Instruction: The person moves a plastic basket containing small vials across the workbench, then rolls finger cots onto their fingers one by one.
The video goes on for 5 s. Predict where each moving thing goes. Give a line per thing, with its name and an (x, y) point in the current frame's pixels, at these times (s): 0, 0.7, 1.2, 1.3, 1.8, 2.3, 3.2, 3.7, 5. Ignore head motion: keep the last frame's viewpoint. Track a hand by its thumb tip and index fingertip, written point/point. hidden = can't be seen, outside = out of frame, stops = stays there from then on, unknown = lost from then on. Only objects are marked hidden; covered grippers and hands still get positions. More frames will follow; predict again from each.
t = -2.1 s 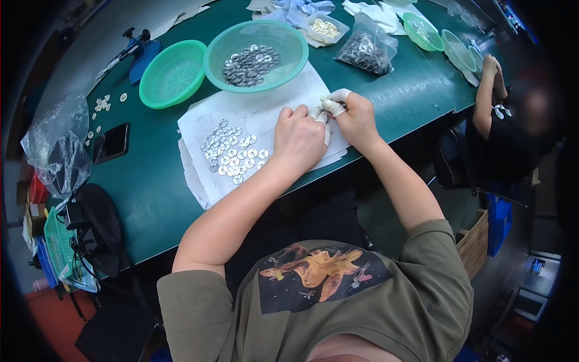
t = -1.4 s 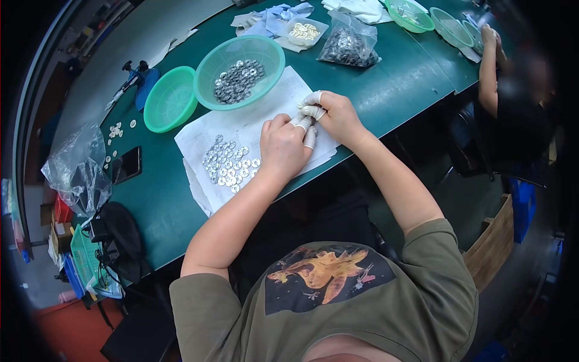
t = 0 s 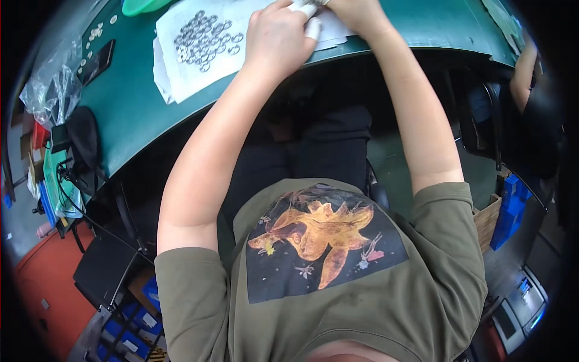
left hand: (315, 23)/(312, 9) (314, 21)/(309, 15) (313, 22)/(310, 14) (313, 23)/(310, 12) (307, 20)/(304, 11) (318, 28)/(314, 11) (321, 28)/(310, 25) (319, 28)/(312, 29) (314, 23)/(314, 14)

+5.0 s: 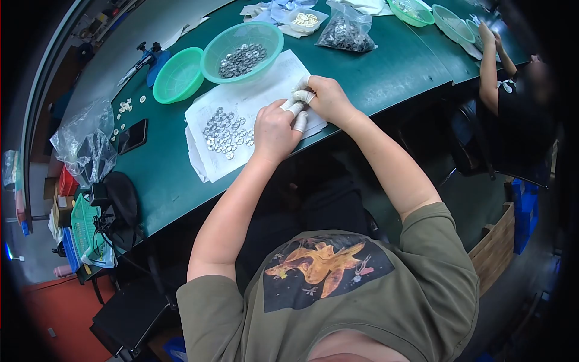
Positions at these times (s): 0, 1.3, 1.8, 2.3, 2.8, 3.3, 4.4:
left hand: (302, 115)/(301, 108) (305, 119)/(298, 120) (306, 116)/(298, 119) (306, 120)/(300, 117) (301, 113)/(302, 102) (282, 104)/(284, 97) (300, 110)/(297, 97)

